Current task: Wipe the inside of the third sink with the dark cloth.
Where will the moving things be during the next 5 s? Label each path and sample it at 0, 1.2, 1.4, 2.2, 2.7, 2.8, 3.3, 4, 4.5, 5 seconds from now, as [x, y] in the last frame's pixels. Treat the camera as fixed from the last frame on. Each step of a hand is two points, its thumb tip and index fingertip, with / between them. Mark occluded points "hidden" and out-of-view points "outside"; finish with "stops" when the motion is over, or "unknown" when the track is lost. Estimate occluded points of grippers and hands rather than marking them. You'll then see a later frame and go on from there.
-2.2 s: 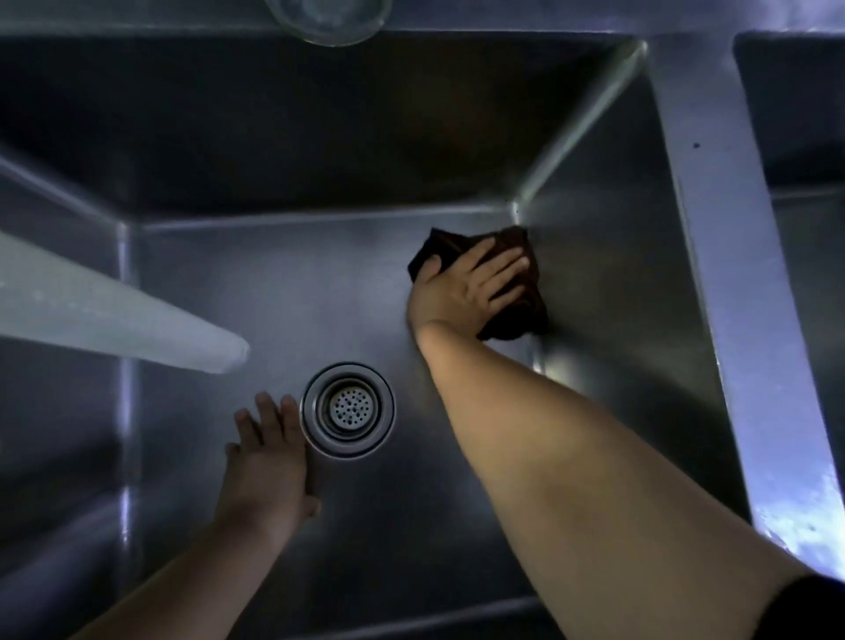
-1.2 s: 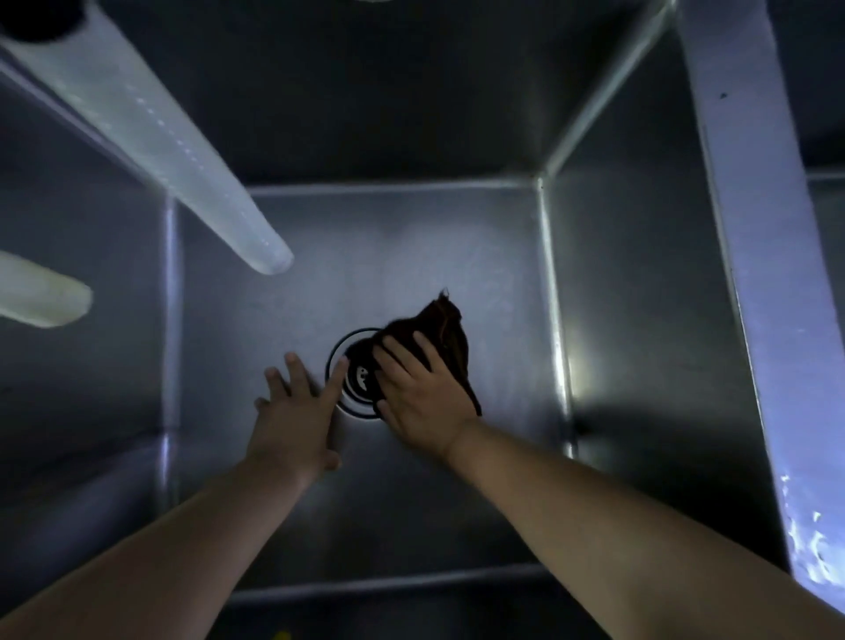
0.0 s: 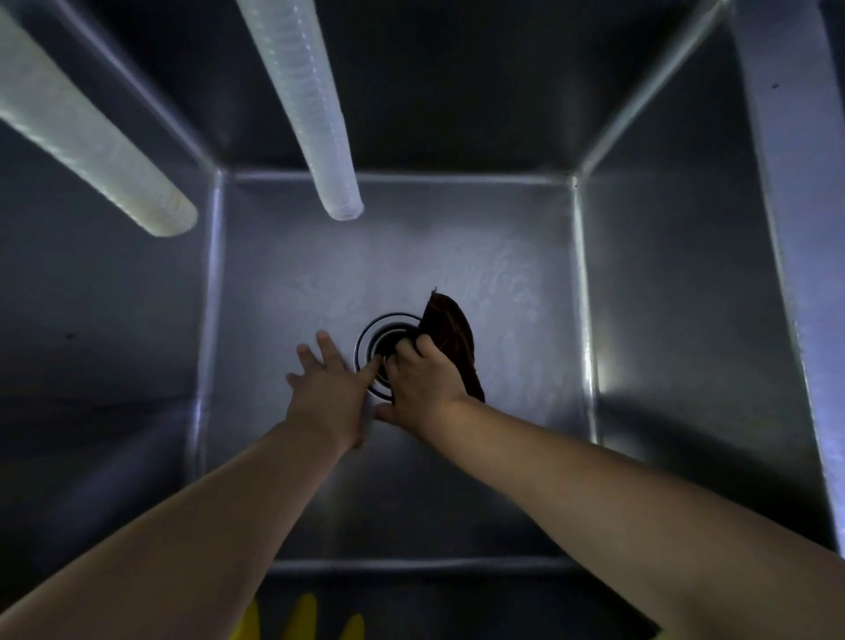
dark brown cloth: [438, 346] [483, 362] [515, 296] [305, 371] [355, 474] [337, 439] [271, 304] [394, 479] [347, 292] [498, 351]
left hand: [361, 430]/[376, 345] [364, 439]/[374, 341] [360, 436]/[364, 329] [207, 333]/[214, 300] outside/[31, 350] [16, 368]/[52, 348] [39, 332]/[42, 340] [142, 391]/[134, 390] [253, 388]/[255, 375] [284, 396]/[290, 376]
right hand: [370, 406]/[381, 355] [468, 401]/[468, 366] [475, 323]/[491, 280] [288, 426]/[270, 379] [366, 550]/[327, 488] [331, 498]/[302, 438] [216, 342]/[223, 281] [403, 543]/[360, 500] [315, 325]/[308, 270] [454, 378]/[473, 327]

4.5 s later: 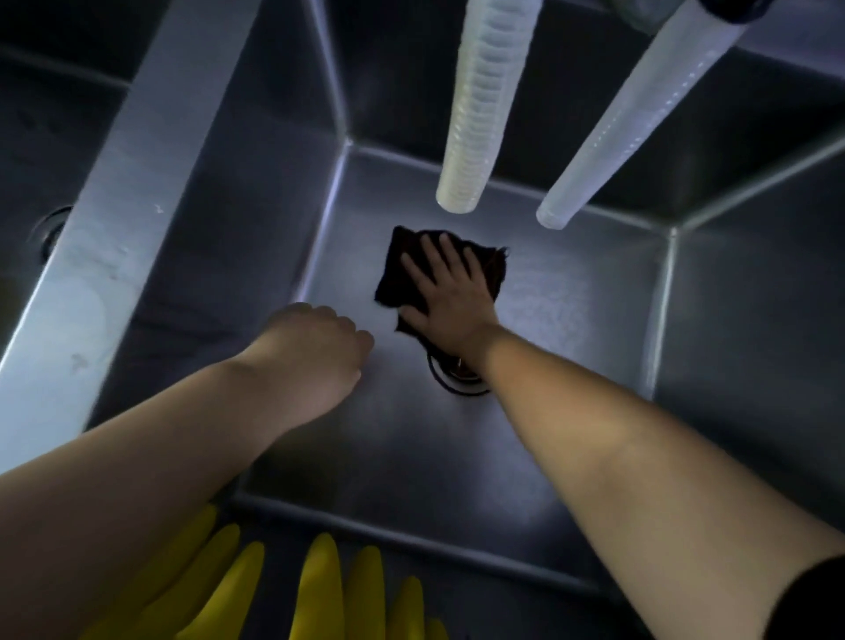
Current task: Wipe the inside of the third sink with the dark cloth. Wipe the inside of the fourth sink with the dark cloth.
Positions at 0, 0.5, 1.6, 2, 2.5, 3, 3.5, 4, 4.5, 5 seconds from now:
dark brown cloth: [440, 284] [568, 375] [621, 287] [592, 435] [477, 450] [447, 498] hidden hidden hidden outside
left hand: [366, 351]/[363, 340] [385, 365]/[389, 349] [459, 406]/[456, 387] [427, 439]/[416, 404] [276, 529]/[284, 458] outside unknown
right hand: [404, 307]/[409, 255] [521, 388]/[547, 346] [585, 285]/[619, 249] [539, 418]/[599, 403] [458, 494]/[434, 429] [449, 498]/[426, 441] unknown

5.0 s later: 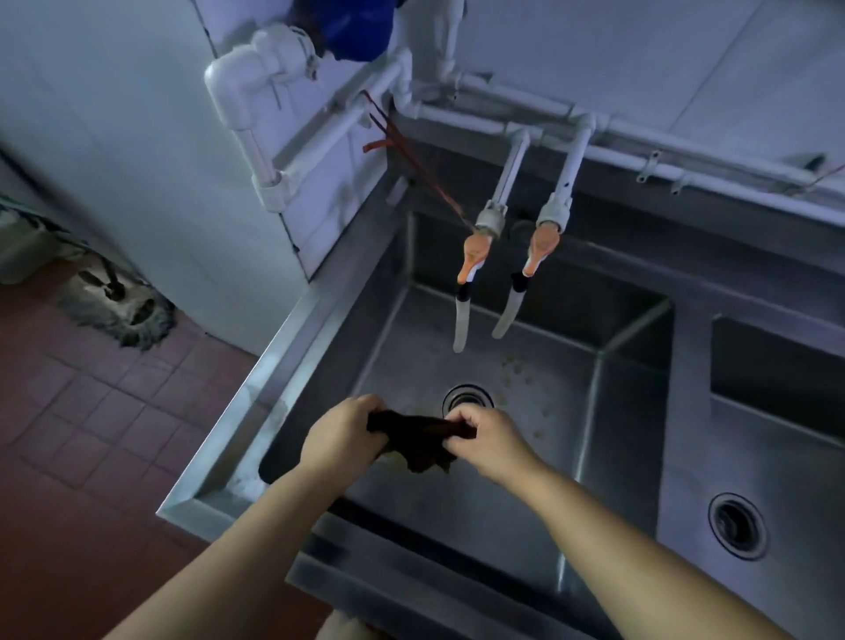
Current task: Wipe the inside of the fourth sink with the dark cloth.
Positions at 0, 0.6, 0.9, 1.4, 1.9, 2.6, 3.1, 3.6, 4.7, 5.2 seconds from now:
dark brown cloth: [419, 438] [496, 452] [486, 477] [536, 417] [536, 383] [498, 350] [559, 365] [544, 456] [560, 382] [547, 410]
left hand: [382, 437]/[387, 424] [467, 461]/[470, 456] [443, 459]/[444, 461] [448, 416]/[457, 388] [450, 441]/[452, 389] [453, 440]/[454, 387] [452, 441]/[453, 388] [451, 449]/[450, 396] [450, 444]/[453, 389] [452, 434]/[458, 386]
right hand: [446, 443]/[443, 438] [527, 493]/[515, 483] [487, 498]/[501, 481] [508, 411]/[540, 395] [509, 390]/[531, 367] [474, 352]/[486, 328] [538, 366]/[555, 343] [520, 448]/[553, 446] [530, 370]/[564, 366] [519, 415]/[544, 397]

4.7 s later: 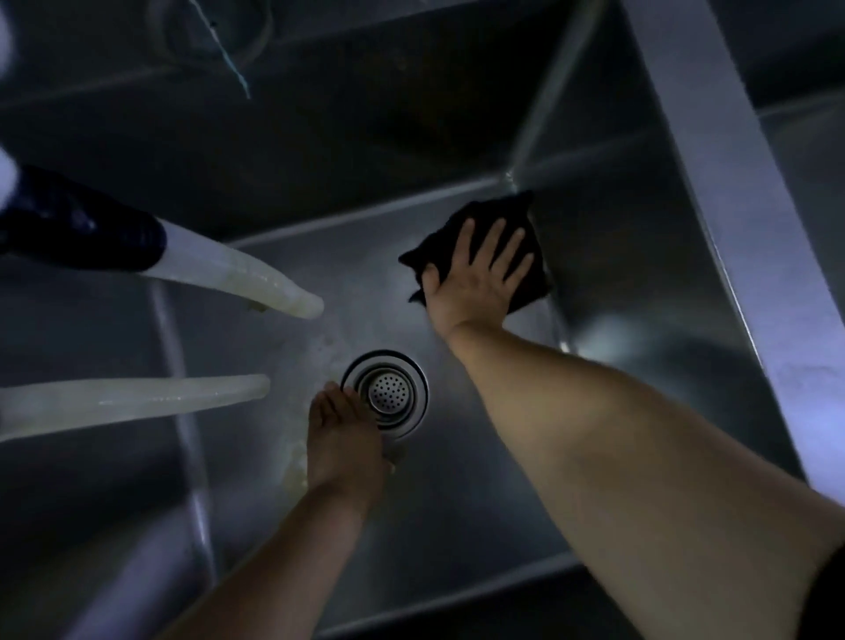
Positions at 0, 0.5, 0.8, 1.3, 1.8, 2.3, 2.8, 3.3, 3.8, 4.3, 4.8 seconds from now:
dark brown cloth: [481, 256] [487, 312] [489, 322] [305, 351] [302, 329] [309, 265] [202, 327] [316, 453] [401, 520] [235, 500] [276, 598]
left hand: [389, 458]/[339, 380] [379, 452]/[341, 377] [302, 501]/[279, 449] [219, 565]/[184, 518] [223, 553]/[194, 514] [208, 549]/[176, 506] [204, 554]/[179, 520] [176, 558]/[176, 544] outside outside outside
right hand: [430, 268]/[472, 226] [454, 347]/[473, 293] [446, 346]/[472, 291] [276, 386]/[278, 325] [293, 368]/[284, 309] [265, 276]/[306, 225] [178, 371]/[157, 316] [332, 497]/[287, 459] [407, 590]/[362, 502] [233, 569]/[190, 494] outside/[238, 635]

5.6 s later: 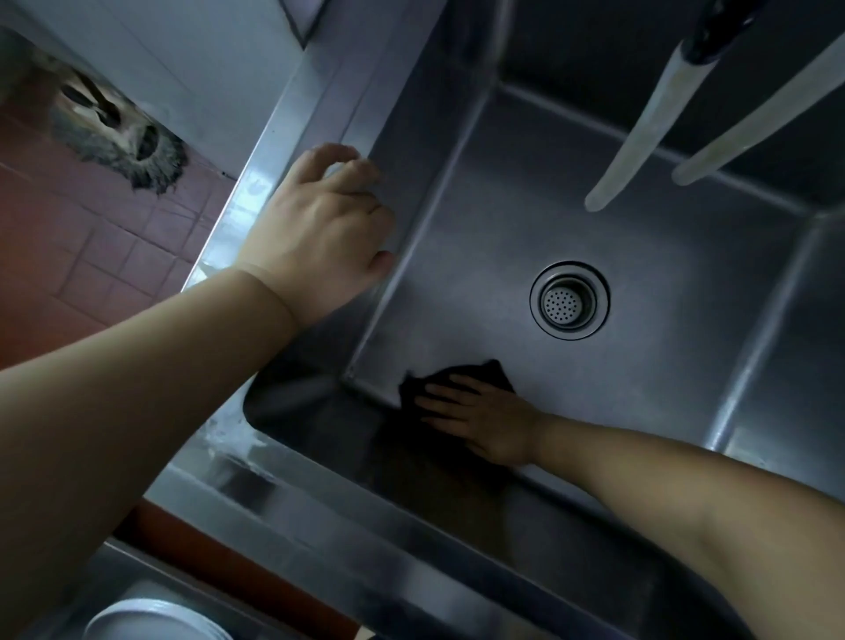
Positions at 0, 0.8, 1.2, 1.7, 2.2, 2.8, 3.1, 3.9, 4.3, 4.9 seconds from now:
dark brown cloth: [456, 402] [486, 225] [449, 371] [617, 385] [611, 424] [564, 509] [512, 528] [639, 447] [593, 320] [594, 307]
left hand: [385, 238]/[369, 228] [390, 229]/[373, 228] [387, 231]/[371, 236] [438, 298]/[430, 300] [423, 340]/[410, 345] [419, 342]/[414, 322] [441, 351]/[450, 329] [478, 335]/[480, 319] [524, 336]/[551, 293] [515, 328]/[555, 284]
right hand: [456, 433]/[427, 415] [446, 239]/[444, 199] [435, 405]/[416, 364] [587, 414]/[582, 361] [595, 462]/[577, 406] [579, 524]/[537, 492] [547, 551]/[484, 504] [648, 436]/[617, 399] [543, 316]/[562, 293] [560, 308]/[548, 301]

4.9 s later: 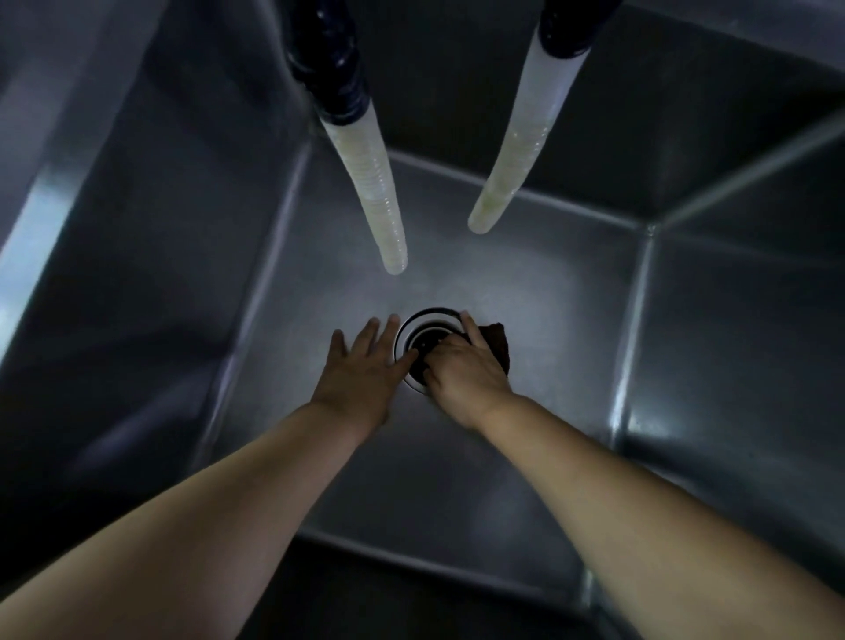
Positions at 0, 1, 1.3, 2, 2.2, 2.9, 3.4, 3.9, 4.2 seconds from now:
dark brown cloth: [462, 354] [461, 361] [490, 410] [484, 455] [465, 460] [513, 281] [313, 268] [384, 199] [512, 231]
left hand: [381, 394]/[416, 336] [380, 398]/[416, 336] [384, 388]/[414, 328] [445, 441]/[446, 430] [408, 453]/[385, 421] [266, 403]/[266, 351] [263, 382]/[258, 347] [258, 383]/[257, 346] [266, 392]/[265, 360]
right hand: [425, 362]/[417, 354] [431, 363]/[434, 362] [495, 374]/[490, 399] [523, 446]/[521, 400] [541, 439]/[535, 405] [477, 276]/[510, 238] [274, 304]/[284, 245] [356, 222]/[368, 171] [475, 246]/[498, 198]

